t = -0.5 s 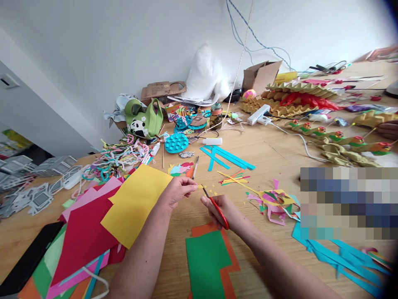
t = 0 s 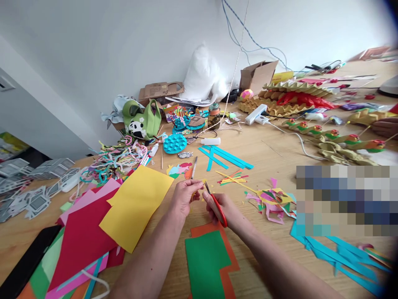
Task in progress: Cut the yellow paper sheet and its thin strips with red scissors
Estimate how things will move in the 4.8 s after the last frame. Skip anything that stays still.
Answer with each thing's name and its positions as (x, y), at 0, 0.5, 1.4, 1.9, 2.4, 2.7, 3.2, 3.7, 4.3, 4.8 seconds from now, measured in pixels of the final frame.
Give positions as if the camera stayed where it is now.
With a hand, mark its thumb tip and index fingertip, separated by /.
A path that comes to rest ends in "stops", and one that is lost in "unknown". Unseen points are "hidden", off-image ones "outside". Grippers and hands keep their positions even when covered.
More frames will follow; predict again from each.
thin yellow paper strip: (202, 184) (203, 186) (203, 187) (202, 187) (196, 197) (202, 188) (196, 190) (193, 193) stops
left hand: (205, 183)/(203, 183) (207, 185)/(206, 186) (207, 185)/(206, 187) (208, 186)/(206, 186) (208, 187)/(206, 189) (203, 188)/(201, 188) (196, 190)/(195, 190) (196, 191)/(194, 191) stops
right hand: (200, 194)/(209, 211) (202, 191)/(210, 209) (202, 191)/(210, 208) (202, 191)/(211, 208) (203, 190)/(212, 207) (202, 192)/(212, 209) (198, 197)/(209, 217) (195, 203)/(209, 220) stops

